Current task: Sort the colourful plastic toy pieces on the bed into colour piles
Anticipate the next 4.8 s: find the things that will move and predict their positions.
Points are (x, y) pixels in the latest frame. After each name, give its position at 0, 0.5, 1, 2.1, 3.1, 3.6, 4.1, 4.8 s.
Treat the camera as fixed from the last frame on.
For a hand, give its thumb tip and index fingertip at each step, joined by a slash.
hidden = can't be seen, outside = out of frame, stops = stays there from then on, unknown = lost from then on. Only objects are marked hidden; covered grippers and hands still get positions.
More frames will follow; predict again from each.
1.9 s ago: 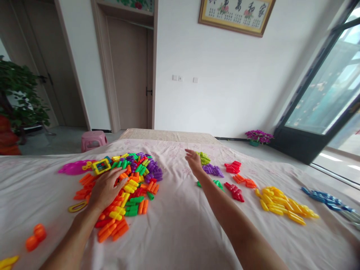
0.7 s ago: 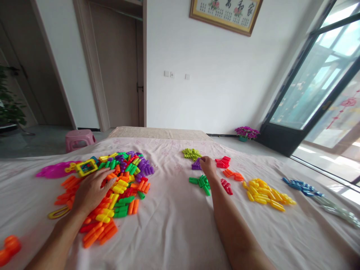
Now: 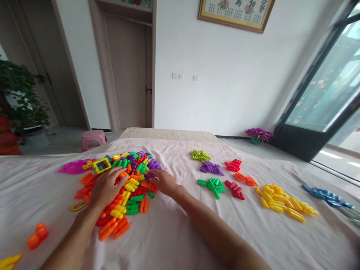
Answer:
purple toy piece: (150, 176) (170, 163) (211, 162) hidden hidden hidden hidden hidden
purple toy piece: (158, 171) (158, 171) (158, 171) (161, 177) hidden hidden hidden hidden
purple toy piece: hidden hidden hidden (155, 167) (155, 167) (153, 167) (186, 160) hidden
right hand: (150, 180)/(148, 173) (173, 165)/(171, 161) (215, 163)/(214, 159) (160, 182)/(159, 171) (199, 163)/(199, 157) (157, 176)/(152, 165) (183, 163)/(184, 157) (191, 162)/(185, 159)

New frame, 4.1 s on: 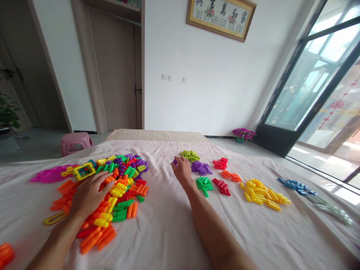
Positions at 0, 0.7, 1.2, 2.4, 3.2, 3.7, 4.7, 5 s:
orange toy piece: hidden (142, 190) (142, 189) (223, 170) (226, 176) stops
small green toy piece: (140, 198) (140, 198) (140, 198) (140, 198) (140, 198) (141, 199) (194, 180) hidden
right hand: (173, 164)/(174, 158) (180, 163)/(175, 160) (141, 196)/(139, 183) (225, 171)/(226, 167) (197, 175)/(193, 173) (141, 205)/(139, 197) (194, 175)/(191, 175) (166, 183)/(160, 179)

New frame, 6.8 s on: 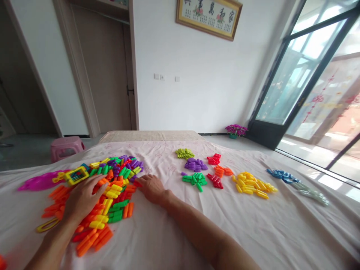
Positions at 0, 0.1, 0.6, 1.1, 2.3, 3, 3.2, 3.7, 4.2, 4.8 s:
red toy piece: (137, 184) (138, 185) (176, 162) (188, 162) hidden hidden hidden hidden hidden hidden
orange toy piece: hidden hidden (130, 189) (130, 189) (130, 189) (138, 194) (153, 183) (174, 170) (219, 170) (226, 179)
right hand: (138, 189)/(135, 181) (138, 188)/(137, 183) (175, 166)/(177, 161) (188, 165)/(190, 162) (167, 179)/(162, 175) (142, 198)/(136, 192) (154, 189)/(150, 186) (176, 170)/(175, 168) (223, 169)/(223, 166) (208, 176)/(206, 176)

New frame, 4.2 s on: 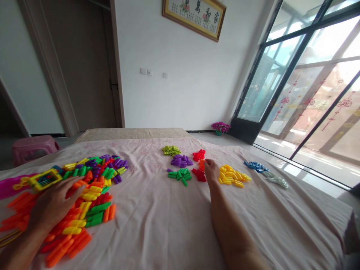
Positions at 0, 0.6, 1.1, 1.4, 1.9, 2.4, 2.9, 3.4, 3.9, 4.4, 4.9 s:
orange toy piece: (202, 164) (208, 172) stops
wide red toy piece: hidden hidden hidden hidden hidden (102, 199) (102, 199) (103, 198) (147, 172) (171, 177) (194, 181)
right hand: (207, 163)/(206, 160) (193, 170)/(191, 171) (194, 177)/(192, 176) (174, 174)/(173, 172) (169, 170)/(171, 172) (154, 176)/(150, 176) (117, 199)/(99, 197) (106, 203)/(106, 197) (152, 174)/(149, 176) unknown

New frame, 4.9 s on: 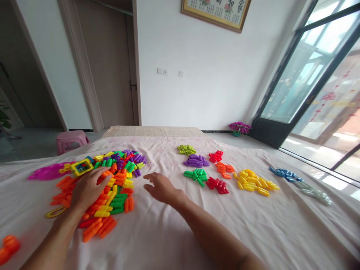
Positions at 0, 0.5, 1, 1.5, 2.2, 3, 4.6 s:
yellow toy piece: (128, 183) (134, 184) (211, 163) (251, 174) hidden hidden hidden
left hand: (110, 175)/(110, 169) (109, 176)/(109, 169) (109, 176)/(109, 169) (109, 176)/(109, 169) (108, 175)/(109, 170) (98, 196)/(100, 183) unknown
right hand: (146, 187)/(144, 178) (129, 187)/(132, 182) (210, 161)/(208, 161) (255, 170)/(252, 167) (165, 196)/(161, 189) (166, 192)/(163, 190) (165, 192)/(162, 189)

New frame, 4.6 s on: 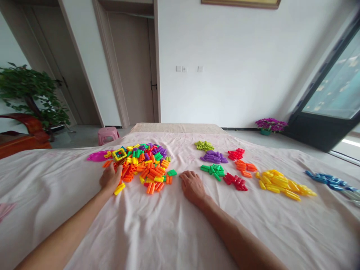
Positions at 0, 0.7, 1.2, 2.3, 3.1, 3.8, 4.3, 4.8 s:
green toy piece: (172, 173) (170, 175) (205, 159) (204, 167) hidden hidden hidden hidden
bunch of orange toy pieces: hidden hidden hidden hidden hidden (157, 179) (159, 180) (181, 167)
right hand: (183, 181)/(180, 179) (171, 176)/(167, 173) (209, 156)/(207, 157) (205, 161)/(202, 161) (162, 186)/(157, 173) (164, 183)/(158, 176) (163, 186)/(158, 179) (179, 167)/(179, 167)

